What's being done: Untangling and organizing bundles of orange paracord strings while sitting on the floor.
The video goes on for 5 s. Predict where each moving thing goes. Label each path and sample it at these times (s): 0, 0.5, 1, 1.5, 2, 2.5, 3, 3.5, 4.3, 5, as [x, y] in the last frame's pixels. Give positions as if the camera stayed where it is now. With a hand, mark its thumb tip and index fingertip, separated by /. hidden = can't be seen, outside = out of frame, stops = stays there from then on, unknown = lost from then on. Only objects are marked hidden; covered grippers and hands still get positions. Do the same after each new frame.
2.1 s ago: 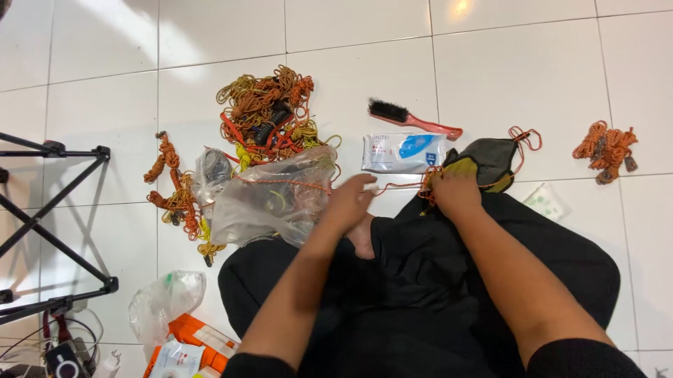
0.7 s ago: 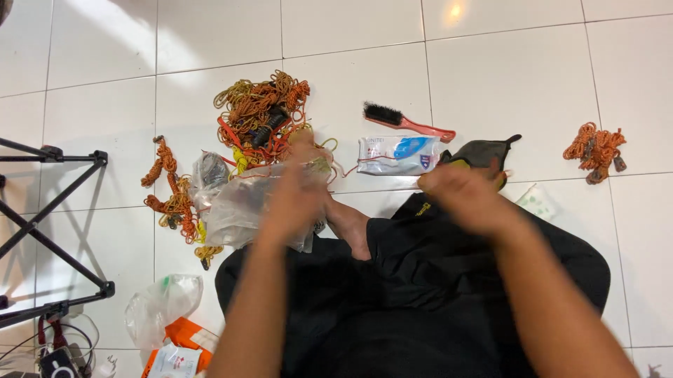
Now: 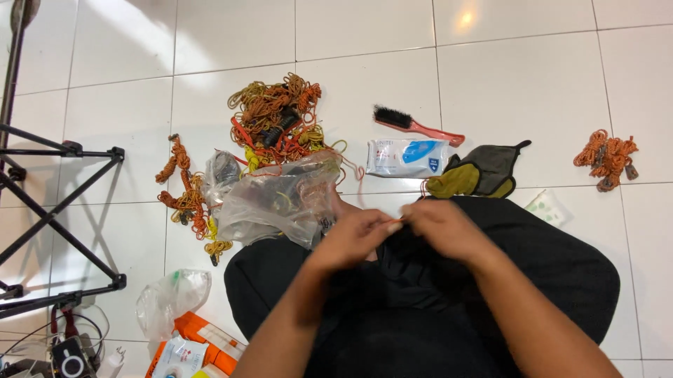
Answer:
orange paracord string: [400, 218] [399, 188] [399, 171] [416, 181] [373, 173] [370, 195] [391, 170] [393, 210] [338, 178] [317, 179]
left hand: [391, 232]/[393, 231] [245, 181]/[251, 184] [278, 191]/[264, 214] [214, 183]/[229, 184] [234, 150]/[242, 159] [345, 196]/[340, 164] [203, 182]/[219, 183] [393, 222]/[403, 212] [162, 171]/[180, 176] [398, 205]/[395, 172]
right hand: [411, 221]/[405, 225] [525, 149]/[545, 135] [528, 165]/[513, 151] [582, 150]/[618, 133] [434, 190]/[429, 188] [468, 200]/[456, 197] [608, 157]/[611, 187] [406, 214]/[399, 218] [558, 184]/[550, 188] [406, 201]/[391, 193]

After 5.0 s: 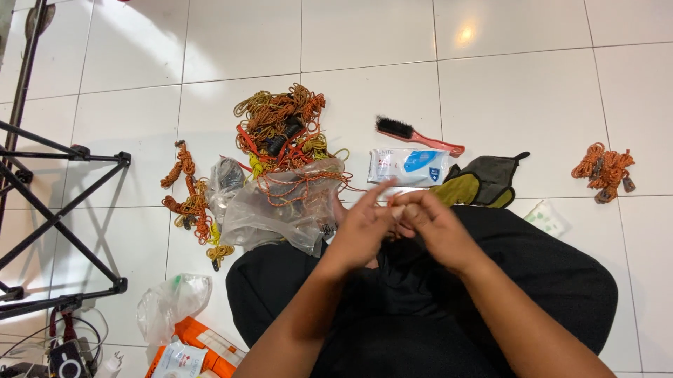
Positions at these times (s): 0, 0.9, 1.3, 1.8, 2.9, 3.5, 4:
orange paracord string: [321, 183] [366, 200] [372, 203] [378, 198] [382, 203] [325, 184] [360, 191]
left hand: [401, 209]/[398, 178] [396, 233]/[414, 220] [403, 222]/[415, 237] [393, 208]/[397, 214] [379, 200]/[391, 210] [384, 205]/[395, 184] [375, 200]/[376, 171]
right hand: [408, 205]/[393, 198] [415, 204]/[408, 202] [413, 214]/[406, 211] [392, 232]/[400, 228] [417, 219]/[409, 204] [390, 212]/[384, 215] [378, 226]/[379, 219]

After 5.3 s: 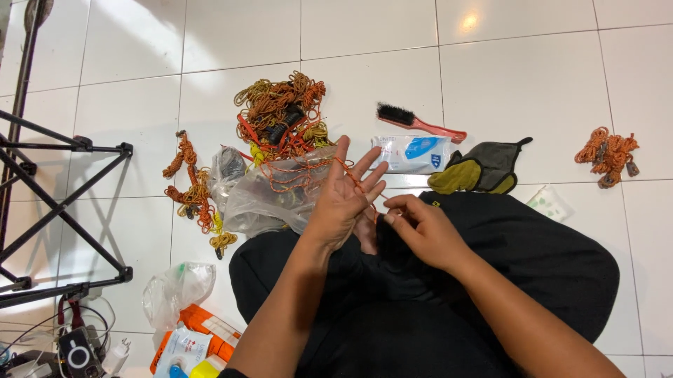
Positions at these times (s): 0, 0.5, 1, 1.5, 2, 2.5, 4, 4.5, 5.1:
orange paracord string: [354, 181] [355, 179] [356, 179] [350, 179] [350, 177] [352, 177] [377, 205] [388, 208] [403, 230]
left hand: [375, 199]/[343, 135] [372, 195]/[342, 135] [372, 196]/[347, 129] [369, 192]/[335, 120] [375, 189]/[340, 123] [378, 196]/[347, 132] [387, 230]/[390, 164] [400, 242]/[413, 190] [410, 256]/[436, 211]
right hand: [389, 220]/[385, 207] [391, 222]/[385, 215] [395, 218]/[388, 220] [395, 218]/[386, 216] [386, 214]/[381, 201] [378, 214]/[373, 214] [416, 208]/[407, 199] [400, 202]/[393, 198] [407, 205]/[401, 205]

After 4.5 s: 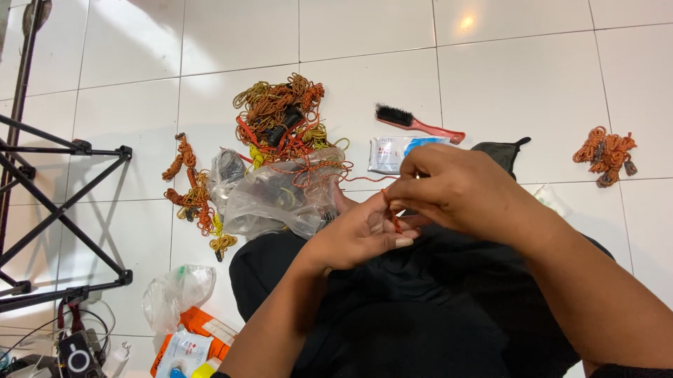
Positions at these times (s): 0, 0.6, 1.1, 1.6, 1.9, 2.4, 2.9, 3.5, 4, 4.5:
orange paracord string: [389, 207] [405, 228] [384, 207] [365, 176] [365, 173] [366, 177] [369, 171] [391, 189] [394, 189] [412, 216]
left hand: [401, 241]/[414, 189] [411, 254]/[437, 209] [399, 238]/[410, 174] [387, 192]/[373, 140] [384, 185]/[365, 136] [377, 192]/[354, 138] [384, 185]/[363, 126] [389, 217]/[400, 139] [402, 220]/[405, 149] [421, 246]/[442, 201]
right hand: [401, 200]/[394, 196] [408, 204]/[402, 203] [390, 200]/[381, 189] [393, 213]/[386, 211] [381, 217]/[390, 200] [383, 211]/[386, 199] [395, 217]/[396, 209] [413, 201]/[410, 196] [409, 195]/[414, 191] [418, 196]/[424, 185]

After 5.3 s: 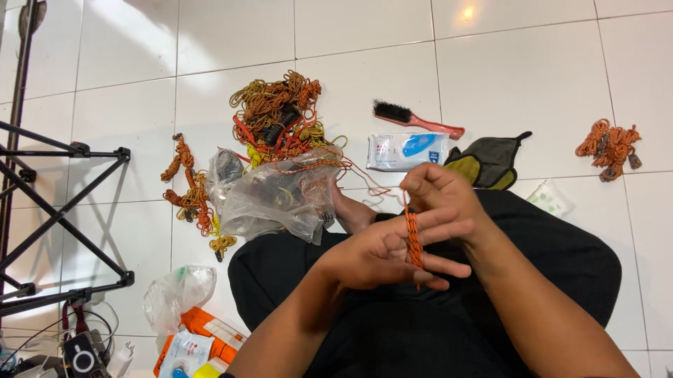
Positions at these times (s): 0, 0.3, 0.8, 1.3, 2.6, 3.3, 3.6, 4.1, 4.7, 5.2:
orange paracord string: [413, 236] [393, 213] [377, 190] [373, 184] [415, 233] [395, 209] [374, 187] [363, 174] [374, 184] [386, 187]
left hand: [422, 275]/[452, 207] [407, 245]/[420, 171] [395, 218]/[385, 143] [385, 208]/[378, 136] [422, 266]/[451, 217] [405, 214]/[422, 167] [387, 205]/[382, 144] [381, 194]/[367, 127] [389, 206]/[379, 138] [395, 221]/[407, 151]
right hand: [412, 174]/[411, 178] [407, 201]/[401, 206] [402, 226]/[394, 230] [413, 227]/[405, 229] [428, 207]/[417, 209] [403, 193]/[397, 205] [401, 223]/[391, 222] [408, 238]/[401, 229] [422, 230]/[420, 226] [414, 207]/[406, 203]

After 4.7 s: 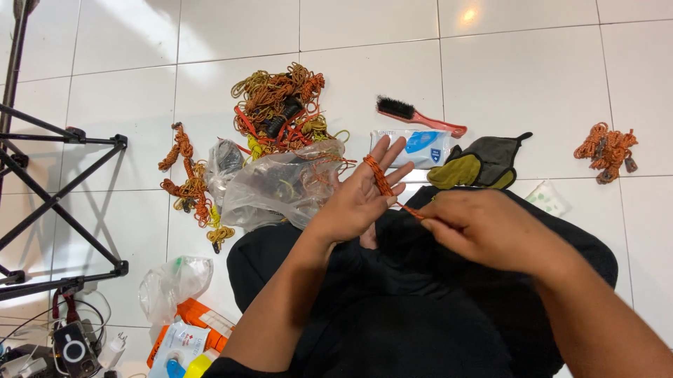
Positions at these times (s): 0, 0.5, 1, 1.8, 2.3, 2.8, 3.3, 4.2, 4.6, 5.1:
orange paracord string: [381, 180] [395, 182] [414, 215] [421, 226] [426, 227] [378, 182] [378, 172] [396, 182] [393, 175] [411, 201]
left hand: [394, 202]/[387, 134] [401, 217]/[417, 147] [430, 238]/[448, 212] [437, 264]/[468, 214] [437, 239]/[469, 203] [392, 194]/[393, 134] [397, 187]/[389, 128] [398, 216]/[408, 141] [402, 204]/[419, 145] [416, 229]/[427, 207]
right hand: [429, 226]/[426, 223] [422, 203]/[414, 199] [420, 191]/[419, 182] [416, 192]/[412, 193] [426, 178]/[420, 182] [402, 204]/[400, 215] [414, 212]/[405, 213] [420, 202]/[416, 195] [414, 195]/[412, 190] [432, 195]/[433, 184]

